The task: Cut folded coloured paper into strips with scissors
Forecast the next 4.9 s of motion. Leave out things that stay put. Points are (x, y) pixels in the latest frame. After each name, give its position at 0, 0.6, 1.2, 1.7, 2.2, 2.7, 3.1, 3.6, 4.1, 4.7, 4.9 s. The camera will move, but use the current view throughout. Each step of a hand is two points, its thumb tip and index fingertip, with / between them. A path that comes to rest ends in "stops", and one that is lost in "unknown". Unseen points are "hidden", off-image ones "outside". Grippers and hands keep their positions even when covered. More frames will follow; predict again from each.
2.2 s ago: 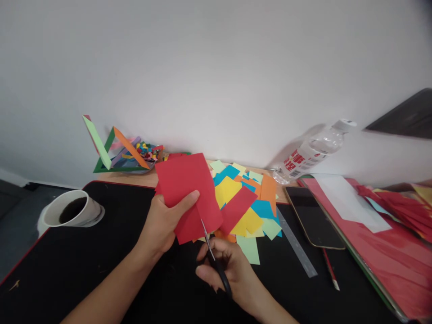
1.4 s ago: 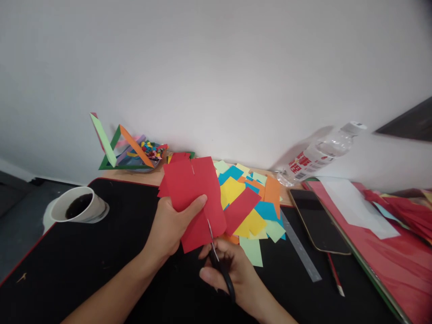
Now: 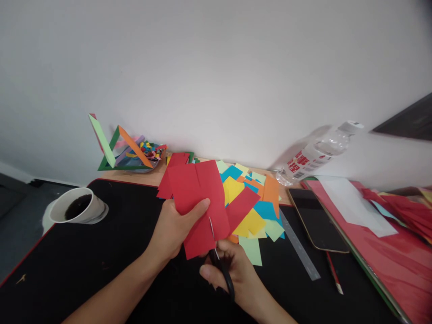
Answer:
folded red paper sheet: (200, 206) (200, 206) (201, 207) (205, 214) (204, 214) (204, 214) (198, 210) (191, 212) (201, 223) (204, 228) (204, 231)
left hand: (212, 200)/(207, 203) (211, 199)/(206, 204) (206, 195)/(202, 199) (211, 202)/(206, 208) (211, 201)/(206, 206) (210, 201)/(205, 206) (202, 191)/(196, 191) (203, 192)/(199, 195) (211, 200)/(206, 209) (214, 205)/(209, 215) (214, 204)/(208, 215)
right hand: (196, 280)/(208, 268) (195, 274)/(203, 263) (194, 282)/(203, 270) (196, 282)/(208, 268) (197, 278)/(211, 279) (193, 275)/(211, 281) (194, 289)/(205, 271) (202, 287)/(202, 238) (202, 292)/(196, 252) (195, 308)/(196, 255) (200, 263)/(202, 256)

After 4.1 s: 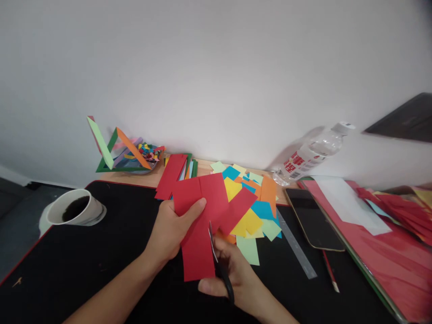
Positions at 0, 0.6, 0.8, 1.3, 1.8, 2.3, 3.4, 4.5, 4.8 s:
folded red paper sheet: (198, 223) (202, 229) (201, 231) (201, 230) (201, 230) (200, 229) (202, 233) (202, 230) (201, 229)
right hand: (198, 291)/(193, 252) (192, 307)/(193, 255) (197, 263)/(199, 256) (202, 239)/(201, 249) (202, 240)/(199, 248) (205, 237)/(199, 256) (203, 247)/(199, 249) (202, 243)/(197, 244) (189, 288)/(199, 254)

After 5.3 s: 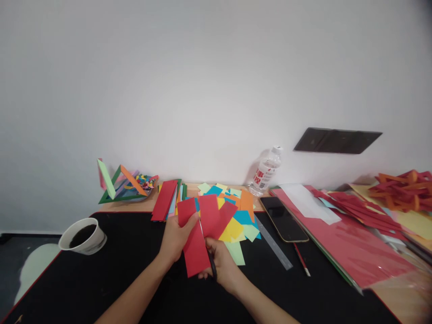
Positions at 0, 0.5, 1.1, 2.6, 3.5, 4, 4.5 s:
black-handled scissors: (209, 254) (221, 235) (208, 247) (253, 215) (231, 225) (220, 232) (216, 240)
folded red paper sheet: (192, 237) (188, 227) (189, 232) (208, 226) (214, 232) (199, 218) (200, 219)
red paper strip: (210, 216) (209, 224) (200, 232) (237, 203) (232, 214) stops
left hand: (200, 213)/(197, 221) (193, 205)/(196, 212) (194, 207)/(192, 222) (197, 218)/(199, 215) (215, 229)/(208, 240) (196, 214)/(190, 235) (199, 215)/(194, 234)
right hand: (186, 270)/(194, 256) (203, 237)/(212, 233) (190, 257)/(196, 248) (243, 207)/(247, 206) (217, 223)/(222, 218) (206, 232)/(208, 230) (194, 246)/(198, 235)

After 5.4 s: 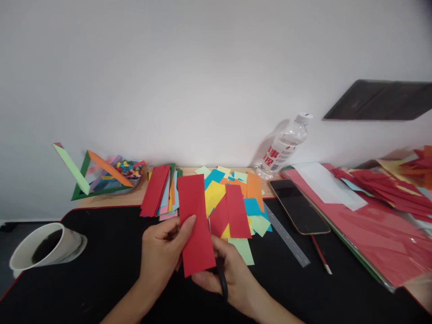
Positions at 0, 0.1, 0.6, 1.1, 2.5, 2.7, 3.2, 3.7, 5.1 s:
black-handled scissors: (217, 258) (217, 259) (217, 258) (226, 241) (223, 254) (224, 256) (225, 258) (226, 247) (237, 225)
folded red paper sheet: (196, 225) (196, 225) (195, 226) (193, 222) (204, 234) (205, 235) (206, 236) (206, 234) (164, 188)
left hand: (194, 219)/(183, 246) (194, 219)/(182, 247) (195, 219)/(181, 246) (191, 216)/(178, 246) (199, 225)/(189, 259) (201, 226)/(187, 261) (202, 227)/(184, 259) (201, 226)/(187, 258) (153, 189)/(140, 180)
right hand: (187, 276)/(187, 254) (188, 282)/(188, 254) (190, 283)/(191, 260) (203, 246)/(212, 243) (197, 262)/(187, 244) (199, 251)/(187, 246) (209, 226)/(194, 245) (212, 229)/(210, 245) (217, 224)/(221, 214)

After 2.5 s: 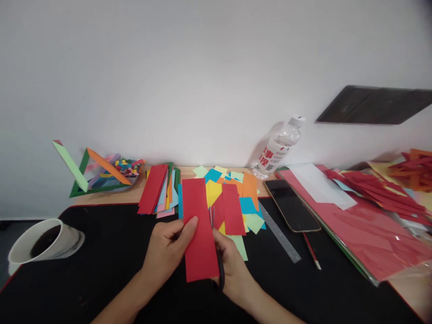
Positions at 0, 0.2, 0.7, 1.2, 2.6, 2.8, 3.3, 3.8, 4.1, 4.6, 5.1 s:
black-handled scissors: (217, 248) (218, 250) (219, 252) (220, 242) (232, 222) (229, 220) (229, 226) (224, 225) (215, 230) (223, 225) (220, 228)
folded red paper sheet: (199, 229) (200, 231) (201, 231) (201, 229) (162, 186) (172, 189) (191, 213) (167, 235) (183, 258) (200, 238) (199, 226)
left hand: (195, 222)/(185, 253) (196, 223)/(183, 255) (198, 223)/(180, 254) (196, 222)/(183, 253) (151, 187)/(138, 178) (170, 195)/(166, 187) (209, 230)/(208, 209) (180, 217)/(183, 212) (194, 239)/(200, 226) (202, 231)/(205, 212) (211, 233)/(210, 226)
right hand: (192, 254)/(183, 238) (194, 244)/(183, 240) (204, 222)/(189, 240) (207, 225)/(205, 241) (212, 220)/(217, 212) (214, 219)/(217, 208) (206, 232)/(218, 201) (208, 227)/(205, 218) (213, 231)/(201, 217) (200, 243)/(214, 200) (197, 241)/(220, 196)

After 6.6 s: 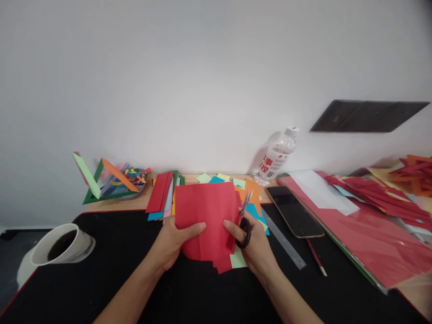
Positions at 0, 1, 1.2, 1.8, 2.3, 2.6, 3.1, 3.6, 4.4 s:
black-handled scissors: (243, 219) (205, 263) (205, 263) (203, 262) (203, 261) (203, 260) (204, 265) stops
folded red paper sheet: (206, 221) (186, 212) (187, 212) (184, 213) stops
left hand: (206, 222)/(203, 204) (186, 204)/(185, 205) (186, 203)/(184, 205) (184, 204)/(182, 207) (183, 205)/(181, 210) (183, 206)/(181, 211) (183, 208)/(182, 210) (182, 209)/(180, 214) (182, 211)/(181, 217)
right hand: (227, 218)/(229, 209) (190, 294)/(191, 263) (189, 288)/(191, 263) (189, 282)/(192, 266) (190, 281)/(193, 267) (190, 280)/(193, 268) (193, 296)/(191, 271) (188, 298)/(191, 271) (189, 306)/(191, 272)

